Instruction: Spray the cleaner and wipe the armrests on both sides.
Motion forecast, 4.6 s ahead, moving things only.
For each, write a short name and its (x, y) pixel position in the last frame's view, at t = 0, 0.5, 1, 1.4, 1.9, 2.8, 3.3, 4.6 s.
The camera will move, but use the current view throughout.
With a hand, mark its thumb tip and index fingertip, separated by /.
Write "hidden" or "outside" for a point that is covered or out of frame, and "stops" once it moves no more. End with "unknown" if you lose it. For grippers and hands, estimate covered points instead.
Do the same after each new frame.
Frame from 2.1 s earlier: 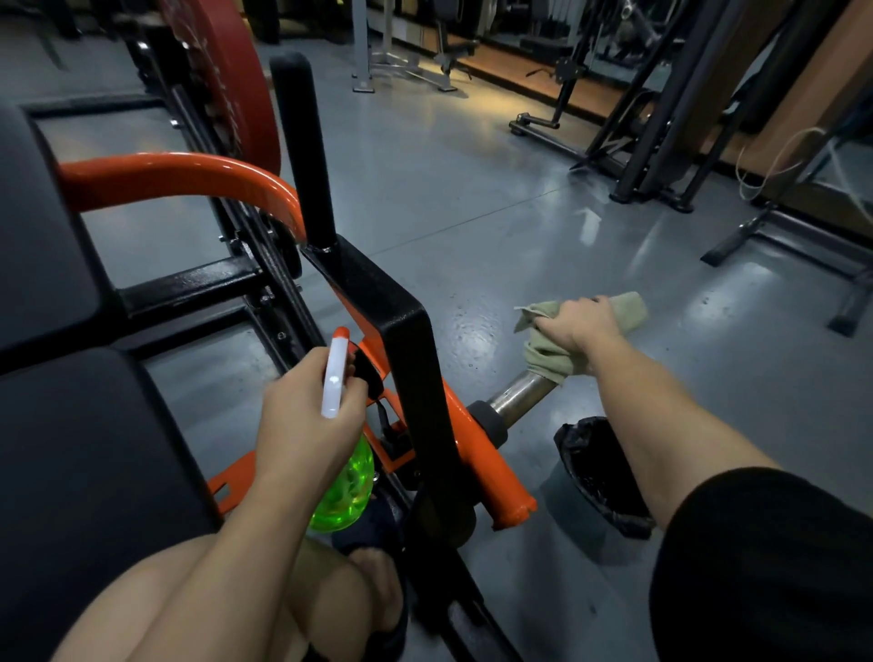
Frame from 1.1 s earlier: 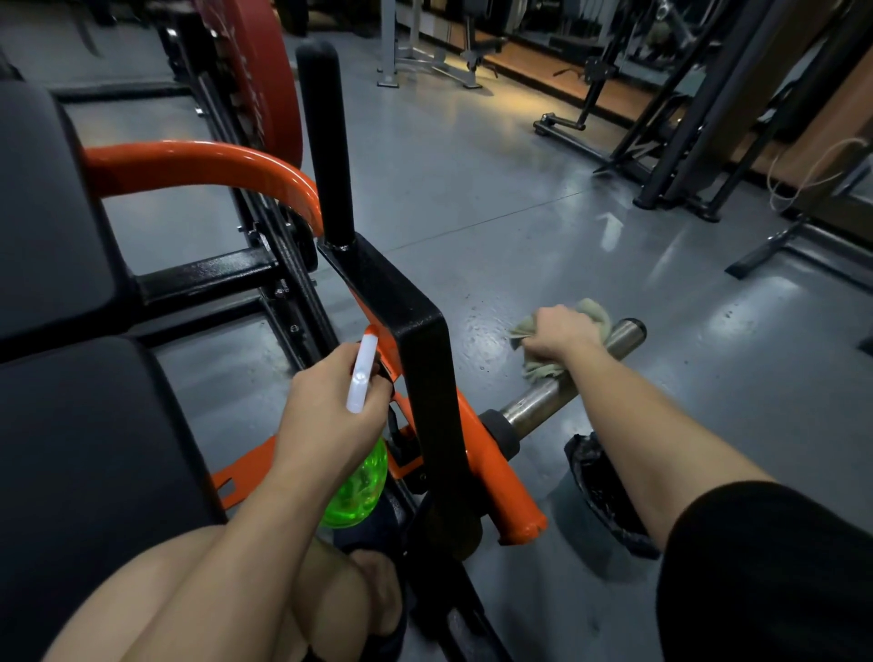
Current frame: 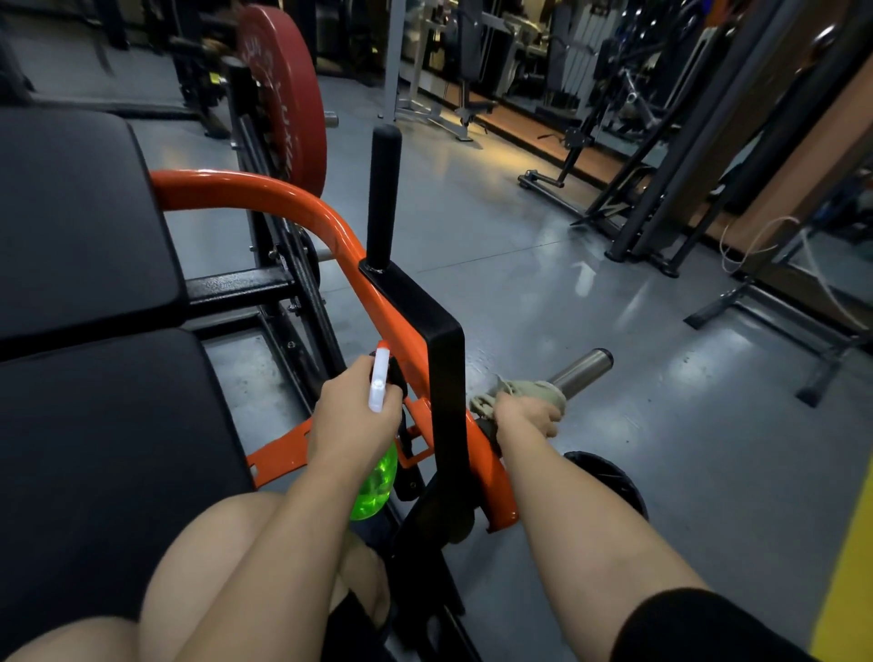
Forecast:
green spray bottle: (377, 474) (382, 475) (383, 478) (378, 488) (380, 481) (401, 456) (392, 465) (383, 463)
pale green cleaning cloth: (525, 396) (520, 409) (515, 408) (513, 400) (535, 391) (573, 364) (534, 388) (561, 358)
left hand: (383, 385)/(380, 399) (393, 387)/(386, 399) (394, 393)/(384, 404) (386, 401)/(385, 407) (389, 394)/(385, 404) (412, 376)/(409, 386) (404, 385)/(398, 397) (394, 377)/(388, 389)
right hand: (499, 383)/(550, 419) (521, 392)/(501, 404) (504, 391)/(499, 410) (501, 402)/(547, 422) (536, 361)/(589, 392) (585, 347)/(597, 350) (517, 375)/(538, 397) (584, 336)/(594, 347)

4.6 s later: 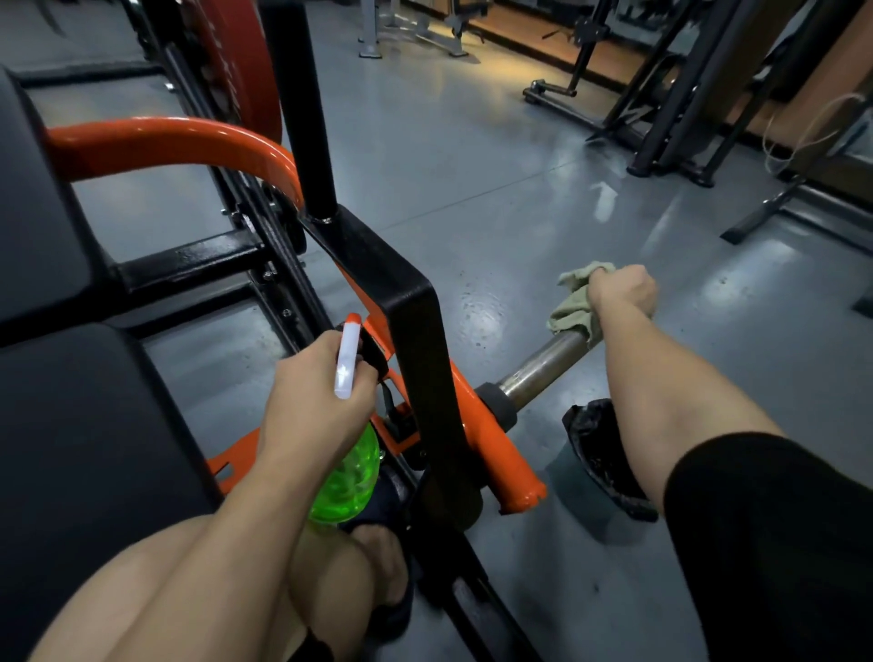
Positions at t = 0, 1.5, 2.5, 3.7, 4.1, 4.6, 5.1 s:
green spray bottle: (351, 467) (348, 497) (348, 500) (351, 454) (359, 465) (351, 482) (347, 482)
pale green cleaning cloth: (578, 300) (516, 374) (540, 353) (583, 308) (560, 332) (532, 354) (532, 353)
left hand: (357, 357)/(350, 373) (362, 377)/(353, 401) (361, 386)/(350, 411) (353, 346)/(351, 364) (363, 348)/(360, 366) (353, 362)/(349, 387) (349, 361)/(346, 384)
right hand: (606, 271)/(618, 282) (524, 354)/(485, 374) (554, 342)/(553, 343) (609, 283)/(630, 279) (558, 321)/(590, 338) (531, 342)/(558, 364) (522, 352)/(561, 369)

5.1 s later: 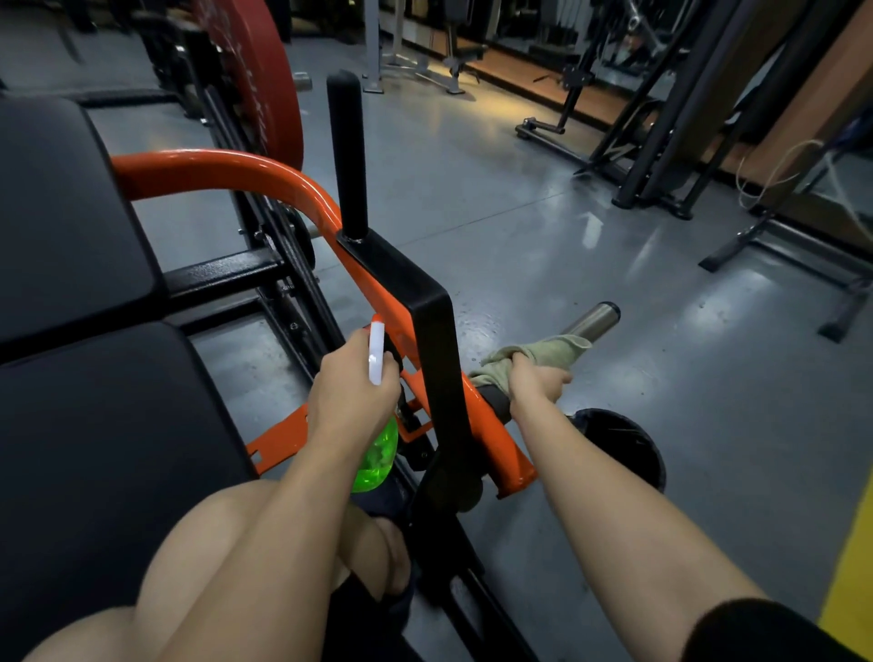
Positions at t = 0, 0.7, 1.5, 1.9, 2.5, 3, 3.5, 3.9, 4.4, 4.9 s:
green spray bottle: (378, 449) (378, 439) (383, 437) (373, 456) (373, 438) (376, 445) (329, 472) (153, 539) hidden outside
pale green cleaning cloth: (525, 359) (570, 328) (555, 340) (506, 385) (568, 328) (510, 363) (485, 370) (252, 334) outside hidden
left hand: (380, 353)/(380, 369) (382, 347)/(376, 365) (388, 347)/(385, 363) (384, 361)/(375, 379) (384, 348)/(379, 363) (377, 350)/(371, 366) (307, 338)/(313, 378) (68, 381)/(8, 312) unknown
right hand: (516, 357)/(550, 374) (581, 309)/(616, 305) (550, 323)/(584, 345) (520, 370)/(479, 395) (581, 306)/(616, 306) (508, 348)/(519, 361) (475, 381)/(470, 389) (238, 318)/(239, 304) unknown

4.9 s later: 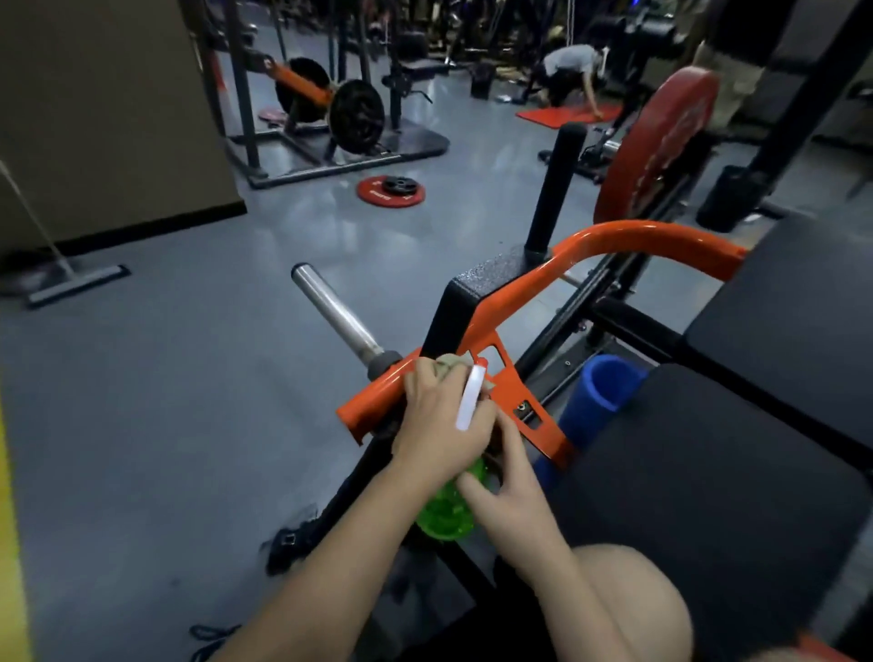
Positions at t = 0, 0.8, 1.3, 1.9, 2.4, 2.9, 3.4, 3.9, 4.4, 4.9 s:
green spray bottle: (450, 489) (510, 470) (518, 503) (491, 542) (496, 524) (584, 463) (585, 415) (587, 418) (595, 419) (589, 424)
pale green cleaning cloth: (450, 369) (466, 384) (418, 390) (339, 361) (333, 361) (486, 225) (514, 250) (560, 243) (520, 279) (531, 278)
left hand: (485, 404)/(488, 391) (490, 394)/(478, 334) (399, 357)/(417, 323) (330, 353)/(351, 332) (313, 330)/(333, 304) (493, 152)/(501, 142) (524, 201)/(524, 192) (563, 214)/(574, 248) (565, 266)/(507, 229) (558, 266)/(533, 263)
right hand: (451, 479)/(473, 403) (522, 425)/(539, 382) (531, 437)/(533, 436) (470, 449)/(461, 409) (486, 438)/(478, 408) (594, 390)/(591, 375) (605, 354)/(599, 341) (614, 354)/(622, 320) (617, 356)/(612, 354) (613, 360)/(605, 352)

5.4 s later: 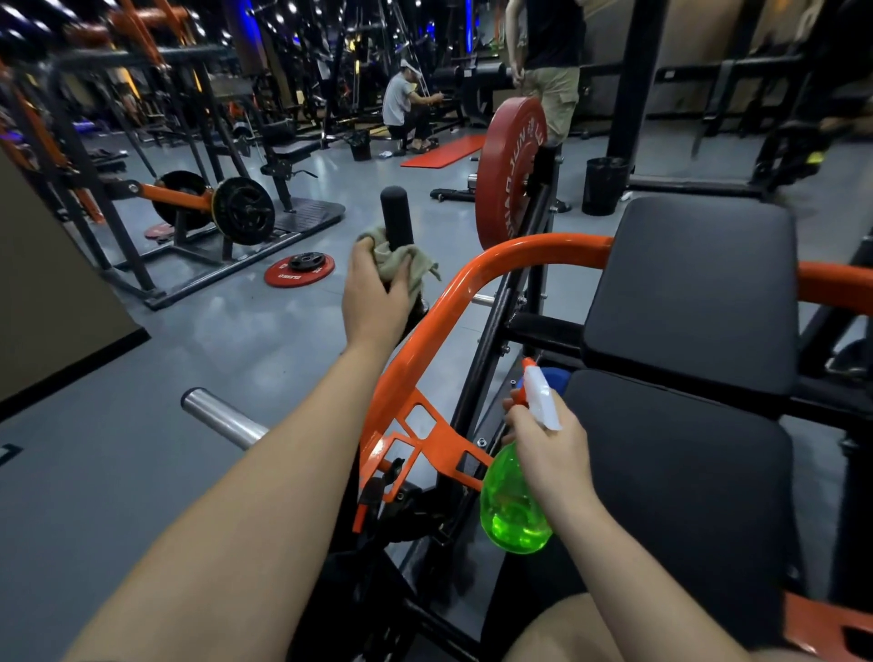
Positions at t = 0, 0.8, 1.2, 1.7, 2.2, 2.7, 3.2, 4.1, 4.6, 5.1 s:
green spray bottle: (516, 485) (536, 489) (538, 489) (538, 476) (537, 475) (547, 479) (548, 478) (546, 491) (540, 501) (540, 505)
pale green cleaning cloth: (398, 263) (414, 287) (419, 293) (402, 218) (427, 235) (415, 275) (417, 219) (420, 252) (416, 254) (441, 354)
left hand: (410, 256)/(387, 241) (444, 281)/(416, 274) (426, 300)/(412, 278) (427, 227)/(399, 208) (429, 197)/(410, 204) (438, 291)/(414, 276) (418, 219)/(422, 193) (421, 273)/(396, 244) (419, 330)/(394, 301) (469, 325)/(385, 291)
right hand: (518, 410)/(510, 409) (508, 408)/(497, 416) (513, 421)/(489, 404) (511, 407)/(493, 379) (498, 397)/(490, 367) (513, 395)/(508, 391) (519, 393)/(515, 396) (521, 401)/(528, 423) (508, 414)/(513, 432) (505, 410)/(505, 422)

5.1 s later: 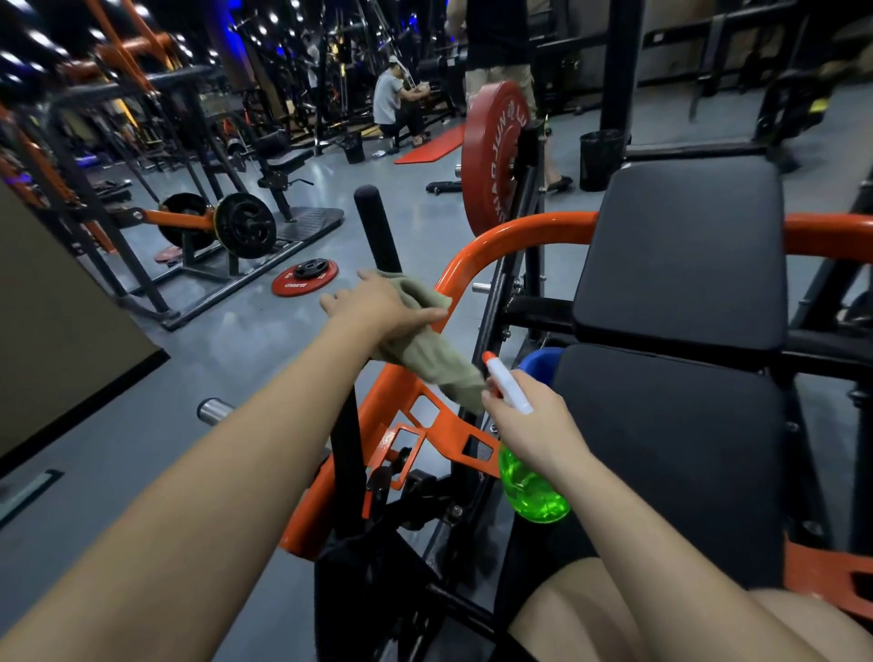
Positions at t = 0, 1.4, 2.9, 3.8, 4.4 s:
green spray bottle: (529, 475) (520, 493) (532, 481) (527, 488) (536, 493)
pale green cleaning cloth: (430, 341) (408, 361) (398, 342) (401, 334) (422, 329)
left hand: (452, 311)/(372, 287) (409, 342)/(378, 316) (406, 356)/(387, 344) (402, 347)/(372, 303) (417, 315)/(396, 315)
right hand: (490, 387)/(491, 399) (479, 408)/(489, 427) (512, 398)/(515, 415) (497, 417)/(507, 430) (508, 417)/(521, 432)

